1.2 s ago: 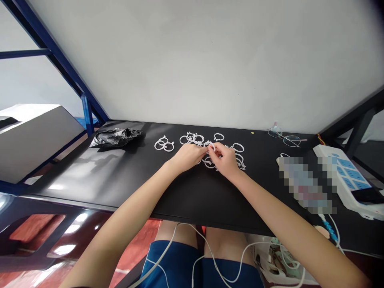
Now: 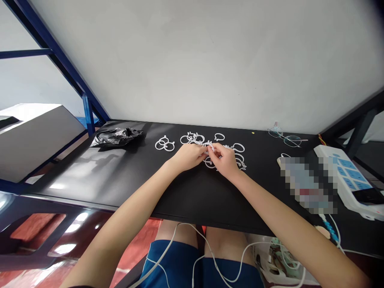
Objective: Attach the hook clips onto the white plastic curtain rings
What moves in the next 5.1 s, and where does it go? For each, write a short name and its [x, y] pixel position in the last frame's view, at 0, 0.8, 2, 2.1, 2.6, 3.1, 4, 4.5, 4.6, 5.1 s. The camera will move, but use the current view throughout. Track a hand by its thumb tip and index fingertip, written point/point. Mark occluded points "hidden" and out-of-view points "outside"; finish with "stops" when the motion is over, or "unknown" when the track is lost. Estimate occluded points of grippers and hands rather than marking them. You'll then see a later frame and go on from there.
left hand: [206, 153]/[203, 156] [205, 149]/[207, 151] [209, 150]/[206, 152] [209, 151]/[206, 153] [209, 151]/[205, 153] [209, 150]/[205, 153] [203, 146]/[201, 148] stops
right hand: [209, 149]/[210, 155] [212, 147]/[209, 143] [219, 145]/[212, 137] stops

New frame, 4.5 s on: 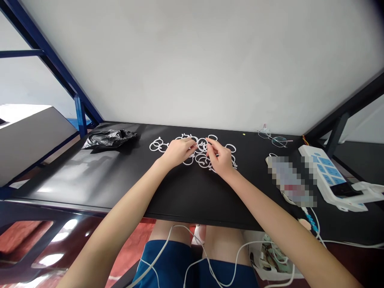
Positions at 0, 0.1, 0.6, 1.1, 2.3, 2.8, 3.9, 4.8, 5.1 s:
white plastic curtain ring: [202, 144] [202, 142] [202, 144] [200, 142] [163, 139] hidden [168, 141] stops
white plastic curtain ring: [179, 139] [179, 139] [179, 139] [179, 139] [179, 139] [179, 140] [188, 143] [196, 145] [202, 146]
left hand: [197, 146]/[195, 147] [197, 146]/[195, 147] [196, 146]/[195, 147] [195, 144]/[194, 144] [161, 142]/[160, 142] [176, 140]/[179, 139] [185, 147]/[189, 149] [193, 145]/[196, 149] [198, 150]/[202, 154]

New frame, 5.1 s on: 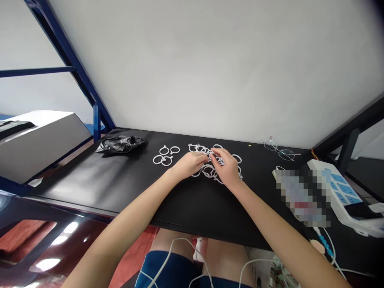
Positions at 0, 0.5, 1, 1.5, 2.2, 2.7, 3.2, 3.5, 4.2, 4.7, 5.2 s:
white plastic curtain ring: [208, 157] [208, 157] [205, 157] [202, 159] [202, 159] [203, 160] [203, 160] [201, 162] hidden hidden hidden
left hand: [203, 160]/[207, 164] [205, 160]/[207, 162] [206, 158]/[210, 152] [204, 160]/[202, 159] [206, 161]/[203, 160] [205, 162]/[201, 162] [206, 162]/[201, 165] [201, 163]/[200, 163] [202, 166]/[200, 168] stops
right hand: [213, 155]/[210, 150] [211, 156]/[210, 156] [209, 158]/[209, 162] [205, 162]/[201, 163] [205, 162]/[202, 164] [206, 161]/[203, 162] [205, 161]/[205, 165] [202, 164]/[203, 167] [202, 166]/[205, 171] stops

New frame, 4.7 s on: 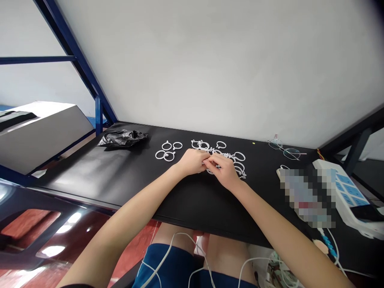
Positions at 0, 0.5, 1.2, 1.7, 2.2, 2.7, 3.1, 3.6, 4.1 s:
left hand: [205, 162]/[203, 164] [204, 162]/[202, 164] [205, 162]/[203, 164] [209, 157]/[206, 153] [207, 152]/[207, 150] [207, 151]/[207, 150] [207, 151]/[207, 151] [211, 154]/[206, 155] [211, 154]/[203, 159]
right hand: [206, 161]/[209, 167] [206, 161]/[209, 168] [206, 161]/[209, 167] [209, 157]/[208, 160] [216, 152]/[213, 155] [217, 152]/[215, 153] [217, 152]/[214, 153] stops

